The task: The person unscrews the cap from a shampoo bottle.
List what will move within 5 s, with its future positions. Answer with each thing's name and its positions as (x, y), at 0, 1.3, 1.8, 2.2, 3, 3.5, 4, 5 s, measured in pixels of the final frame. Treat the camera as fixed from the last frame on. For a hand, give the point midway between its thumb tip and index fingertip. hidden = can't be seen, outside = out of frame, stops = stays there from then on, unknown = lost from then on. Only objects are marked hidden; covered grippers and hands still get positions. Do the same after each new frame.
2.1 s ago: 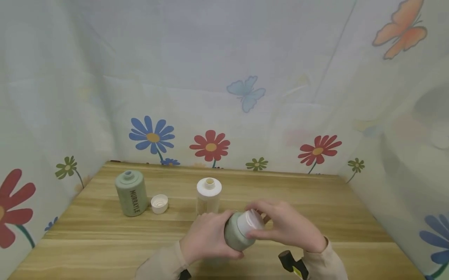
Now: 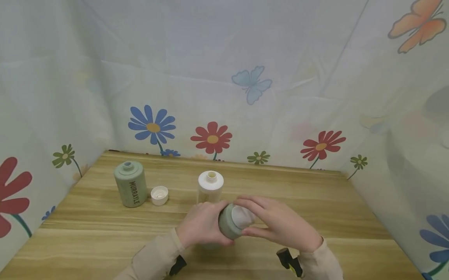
right hand: (233, 215) (236, 210) (239, 218) (236, 215) (239, 222) (236, 216) (238, 221) (236, 223)

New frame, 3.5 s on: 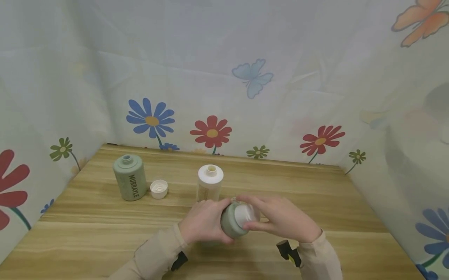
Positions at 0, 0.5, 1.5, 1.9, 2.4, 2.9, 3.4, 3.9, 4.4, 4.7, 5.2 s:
green shampoo bottle: (225, 224) (225, 224) (224, 224) (224, 224) (224, 224) (224, 223) (230, 224) (259, 208) (275, 199) (279, 194) (279, 194)
white bottle cap: (245, 215) (246, 215) (246, 216) (244, 214) (247, 214) (249, 212) (278, 195) (293, 192) (300, 195) (303, 202) (301, 208)
left hand: (229, 221) (230, 221) (229, 221) (229, 222) (229, 220) (229, 220) (236, 219) (263, 202) (277, 192) (280, 186) (279, 187)
right hand: (235, 210) (237, 215) (235, 217) (233, 211) (239, 215) (243, 213) (270, 196) (286, 190) (291, 192) (296, 198) (294, 205)

